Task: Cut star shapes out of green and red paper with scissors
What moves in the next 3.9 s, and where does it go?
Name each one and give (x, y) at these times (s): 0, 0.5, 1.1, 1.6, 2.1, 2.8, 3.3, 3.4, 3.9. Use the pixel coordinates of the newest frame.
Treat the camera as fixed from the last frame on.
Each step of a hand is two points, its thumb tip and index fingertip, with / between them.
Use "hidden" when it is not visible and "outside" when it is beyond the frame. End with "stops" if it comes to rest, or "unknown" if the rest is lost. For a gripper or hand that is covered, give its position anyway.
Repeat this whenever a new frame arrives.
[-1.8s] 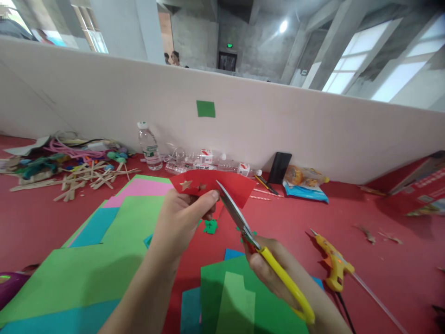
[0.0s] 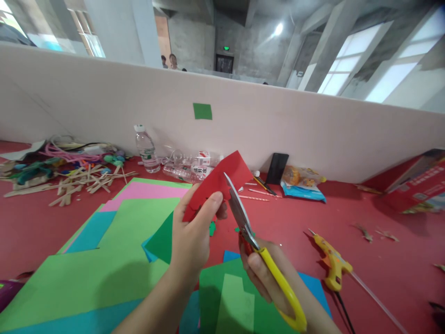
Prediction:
red paper with star cutouts: (218, 182) (218, 182) (208, 181) (214, 175) (211, 173) (218, 178) stops
left hand: (218, 192)/(218, 209) (217, 193)/(217, 208) (205, 186)/(205, 195) (215, 187)/(211, 197) (205, 186)/(206, 193) (210, 194)/(206, 202) stops
right hand: (246, 251)/(254, 269) (245, 253)/(255, 269) (249, 258)/(259, 269) (245, 252)/(255, 265) (247, 263)/(257, 273) (248, 261)/(259, 270) (247, 255)/(259, 270) stops

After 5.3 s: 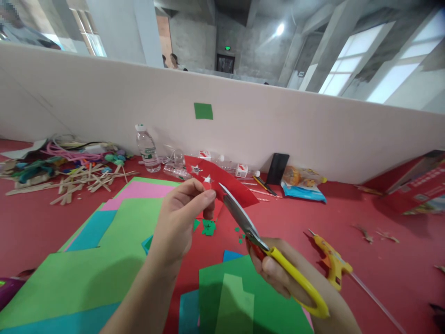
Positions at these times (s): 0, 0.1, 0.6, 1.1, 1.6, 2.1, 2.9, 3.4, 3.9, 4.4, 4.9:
yellow-handled scissors: (260, 244) (260, 244) (255, 243) (254, 244) (255, 244) (256, 244) (247, 243) (248, 245) (253, 245) stops
red paper with star cutouts: (220, 179) (218, 182) (213, 182) (212, 183) (213, 184) (214, 181) (222, 172) (230, 183) (234, 186) (234, 186) (238, 186)
left hand: (215, 191)/(210, 200) (216, 193)/(214, 201) (214, 195)/(213, 204) (215, 197)/(211, 210) (215, 198)/(210, 210) (213, 195)/(212, 198) (207, 184)/(206, 191) (210, 191)/(210, 199) (214, 194)/(215, 199) (215, 194)/(215, 198) (218, 192)/(216, 200)
right hand: (261, 261)/(271, 274) (262, 261)/(272, 274) (251, 253)/(261, 268) (252, 259)/(259, 268) (250, 258)/(261, 268) (250, 257)/(262, 266) (240, 255)/(250, 265) (246, 262)/(253, 273) (250, 260)/(256, 270) (249, 255)/(258, 267) (250, 252)/(259, 267)

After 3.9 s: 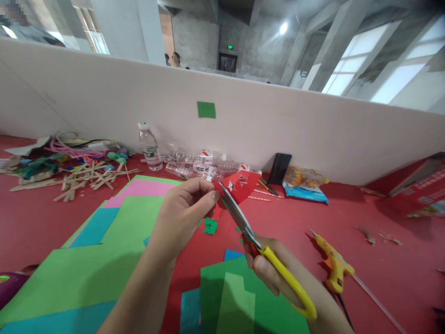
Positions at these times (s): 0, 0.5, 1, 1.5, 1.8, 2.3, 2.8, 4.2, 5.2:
red paper with star cutouts: (237, 185) (237, 185) (241, 185) (240, 189) (239, 190) (239, 190) (238, 186) (233, 175) (232, 176)

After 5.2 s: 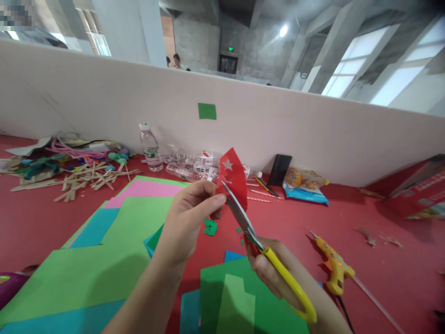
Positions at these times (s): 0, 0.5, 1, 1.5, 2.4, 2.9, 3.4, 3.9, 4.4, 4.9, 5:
red paper with star cutouts: (233, 177) (233, 179) (231, 188) (233, 183) (243, 193) (239, 199) (236, 195) (233, 194) (233, 196) (220, 188) (219, 186)
left hand: (225, 195)/(217, 198) (224, 199)/(216, 200) (211, 187)/(209, 195) (218, 186)/(213, 193) (225, 194)/(221, 200) (222, 197)/(217, 198) (220, 189)/(219, 194) (218, 191)/(218, 196) (219, 194)/(218, 199) stops

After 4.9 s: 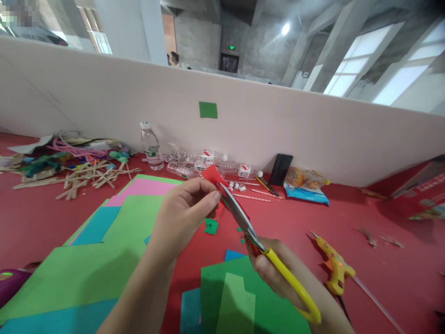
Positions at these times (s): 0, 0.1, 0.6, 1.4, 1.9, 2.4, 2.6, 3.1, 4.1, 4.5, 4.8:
yellow-handled scissors: (259, 246) (260, 246) (259, 246) (259, 244) (261, 242) (260, 245) (260, 244) (260, 245) (280, 216) (320, 206) (324, 203)
red paper with star cutouts: (222, 186) (220, 185) (220, 185) (219, 185) (243, 193) (245, 189) (245, 189) (244, 190) (249, 198) (271, 209) (273, 208)
left hand: (219, 194)/(217, 199) (218, 194)/(217, 199) (218, 194)/(218, 199) (219, 191)/(217, 197) (225, 192)/(221, 201) (222, 191)/(219, 208) (222, 192)/(220, 210) (223, 193)/(217, 209) (235, 199)/(231, 212) (247, 208)/(243, 218) (252, 228)/(237, 230)
right hand: (254, 258)/(264, 269) (254, 257)/(264, 268) (254, 257)/(264, 268) (255, 258)/(264, 266) (259, 256)/(265, 267) (261, 261)/(264, 271) (259, 258)/(265, 269) (258, 256)/(262, 274) (268, 222)/(269, 242) (287, 209)/(299, 226) (289, 207)/(302, 229)

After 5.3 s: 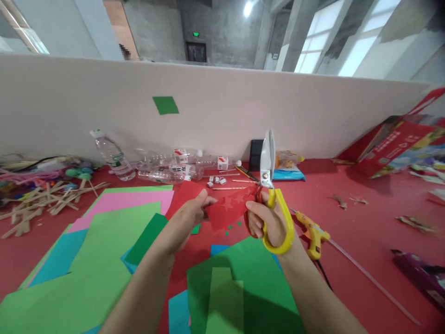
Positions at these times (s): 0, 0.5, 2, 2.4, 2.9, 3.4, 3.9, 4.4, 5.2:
yellow-handled scissors: (268, 187) (280, 186) (229, 232) (227, 231) (226, 232) (226, 231) (226, 233) stops
red paper with star cutouts: (231, 205) (232, 206) (196, 178) (194, 178) (193, 176) (192, 177) (192, 179) (191, 179) (187, 172)
left hand: (212, 197)/(216, 206) (234, 220)/(236, 220) (188, 197)/(185, 203) (190, 194)/(187, 202) (189, 193)/(186, 202) (188, 195)/(185, 204) (186, 196)/(183, 205) (188, 195)/(184, 204) (190, 198)/(184, 192)
right hand: (244, 201)/(260, 218) (248, 198)/(261, 218) (218, 257)/(236, 251) (216, 250)/(234, 253) (216, 250)/(236, 256) (215, 249)/(236, 253) (214, 248)/(236, 254) (213, 247)/(235, 254) (220, 252)/(239, 256)

